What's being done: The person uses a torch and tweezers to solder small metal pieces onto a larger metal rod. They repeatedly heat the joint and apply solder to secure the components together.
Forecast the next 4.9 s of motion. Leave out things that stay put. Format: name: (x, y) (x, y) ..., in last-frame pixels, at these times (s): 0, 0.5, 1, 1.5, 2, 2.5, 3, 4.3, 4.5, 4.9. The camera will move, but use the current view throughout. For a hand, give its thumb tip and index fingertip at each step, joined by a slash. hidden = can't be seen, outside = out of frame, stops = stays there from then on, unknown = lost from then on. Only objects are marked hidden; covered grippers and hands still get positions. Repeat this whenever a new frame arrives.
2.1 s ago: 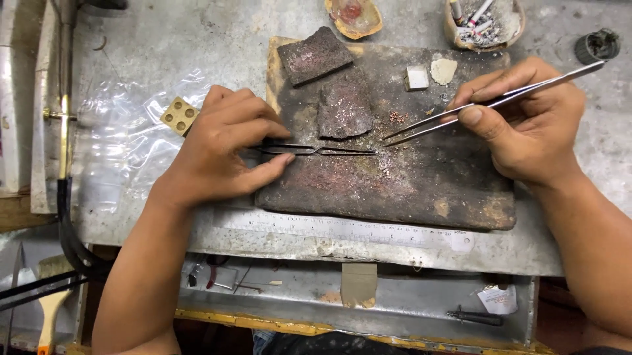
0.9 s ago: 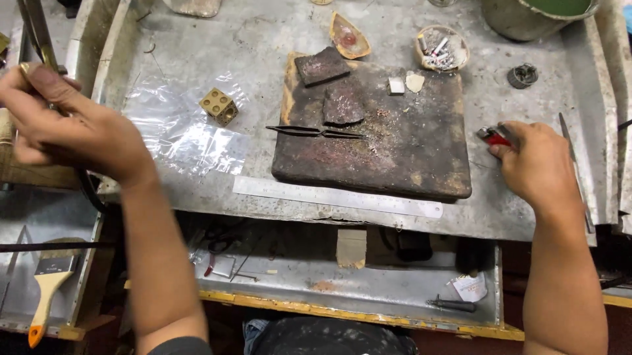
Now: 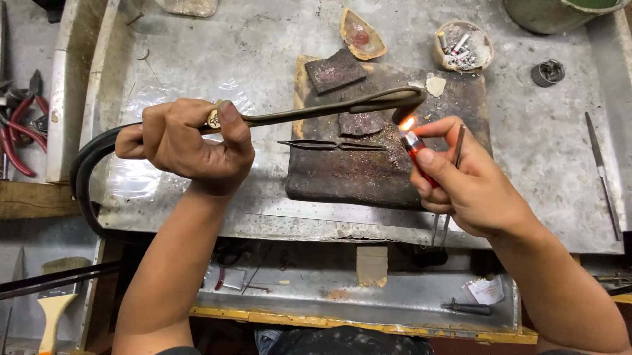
brass gas torch with black hose: (262, 119) (265, 107) (296, 136) (285, 135) (290, 133) (288, 134) (289, 133) (261, 100) stops
long steel tweezers: (451, 182) (541, 105) (483, 113) (477, 112) (477, 112) (475, 113) (476, 114) (447, 78) (446, 80) (443, 81)
red lighter: (420, 159) (516, 132) hidden hidden hidden hidden hidden (509, 117) stops
left hand: (214, 107)/(216, 118) (219, 93)/(217, 109) (255, 118)/(247, 128) (249, 115)/(237, 122) (253, 110)/(245, 120) (252, 113)/(243, 122) (251, 112)/(243, 119) (218, 85)/(208, 92) (219, 91)/(209, 95) (217, 91)/(206, 95)
right hand: (423, 154)/(417, 141) (516, 113)/(531, 110) (472, 128)/(485, 104) (457, 127)/(465, 115) (460, 123)/(470, 113) (457, 124)/(467, 114) (458, 124)/(468, 114) (437, 83)/(449, 74) stops

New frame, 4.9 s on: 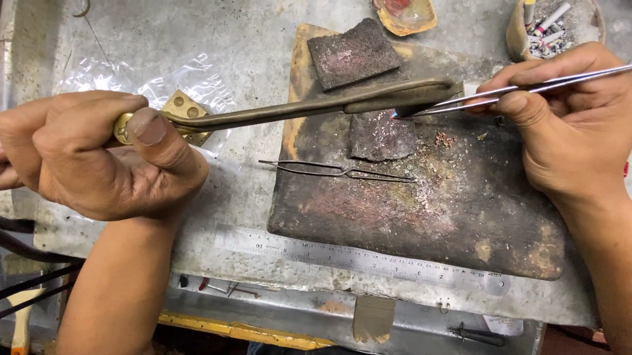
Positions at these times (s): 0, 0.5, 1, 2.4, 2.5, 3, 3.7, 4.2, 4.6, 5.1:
brass gas torch with black hose: (225, 121) (225, 120) (225, 117) (251, 172) (251, 173) (246, 172) stops
long steel tweezers: (521, 91) (521, 91) (522, 90) (541, 135) (539, 134) (543, 138) (536, 139) stops
left hand: (136, 112)/(131, 107) (138, 110)/(130, 108) (136, 105)/(129, 105) (186, 161)/(169, 153) (185, 161)/(170, 156) (168, 155)/(164, 164) (176, 158)/(168, 167) (178, 152)/(174, 189) (187, 150)/(177, 198) (181, 149)/(180, 192)
right hand: (504, 96)/(528, 79) (501, 96)/(527, 78) (503, 95)/(527, 77) (537, 141)/(550, 121) (536, 143)/(550, 122) (530, 147)/(545, 128) stops

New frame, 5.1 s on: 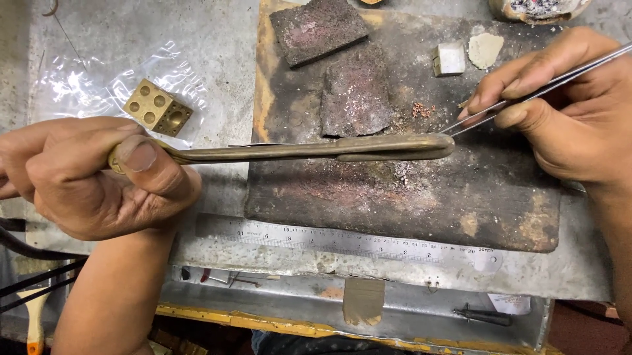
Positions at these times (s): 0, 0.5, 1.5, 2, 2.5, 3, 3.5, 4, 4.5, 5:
brass gas torch with black hose: (211, 155) (211, 154) (212, 153) (212, 141) (213, 147) (216, 153) (216, 153) (207, 135) (216, 151) (217, 151)
left hand: (137, 134)/(146, 179) (125, 138)/(127, 146) (134, 129)/(144, 177) (132, 121)/(129, 136) (133, 126)/(129, 135) (137, 135)/(129, 140) (137, 137)/(133, 137) (127, 118)/(128, 129) (138, 130)/(132, 136) (139, 132)/(136, 136)

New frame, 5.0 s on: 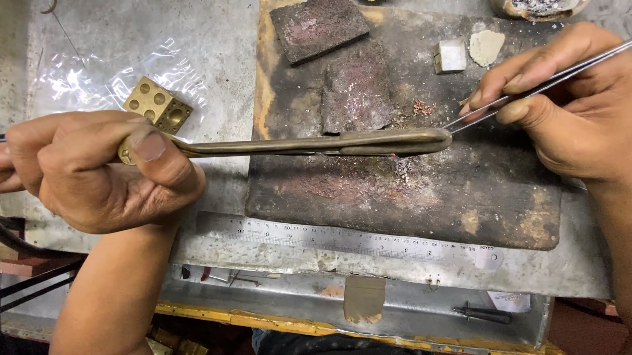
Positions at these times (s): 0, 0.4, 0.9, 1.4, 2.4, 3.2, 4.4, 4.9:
brass gas torch with black hose: (217, 149) (208, 141) outside outside stops
long steel tweezers: (519, 96) (519, 95) (525, 79) (568, 87) (559, 87) (547, 87) (540, 85) (539, 95)
left hand: (138, 129)/(135, 134) (121, 123)/(120, 132) outside (49, 21)/(45, 39) (278, 149)/(271, 147) stops
right hand: (510, 107)/(527, 83) (508, 106)/(525, 82) (517, 89)/(520, 69) (524, 110)/(542, 88) (516, 104)/(546, 85) (509, 99)/(542, 79) (504, 101)/(532, 76) (505, 111)/(540, 89)

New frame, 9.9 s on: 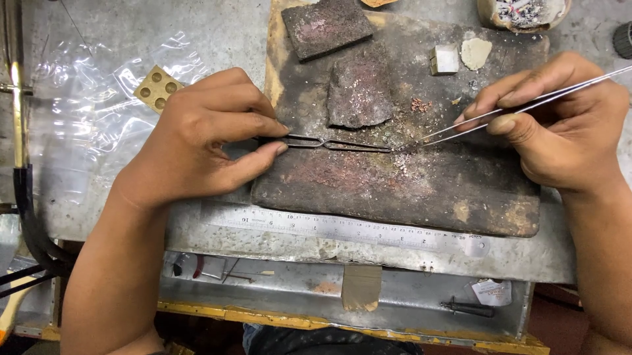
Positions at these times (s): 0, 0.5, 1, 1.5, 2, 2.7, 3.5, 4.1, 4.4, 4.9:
long steel tweezers: (518, 108) (517, 108) (513, 86) (503, 92) (504, 93) (514, 118) (515, 120) (511, 119) (514, 126) (513, 124)
right hand: (499, 121)/(518, 102) (499, 121)/(519, 100) (511, 99)/(526, 74) (498, 102)/(508, 81) (497, 101)/(512, 83) (511, 121)/(531, 104) (505, 127)/(526, 106) (503, 124)/(527, 106) (502, 132)/(526, 116) (504, 131)/(526, 114)

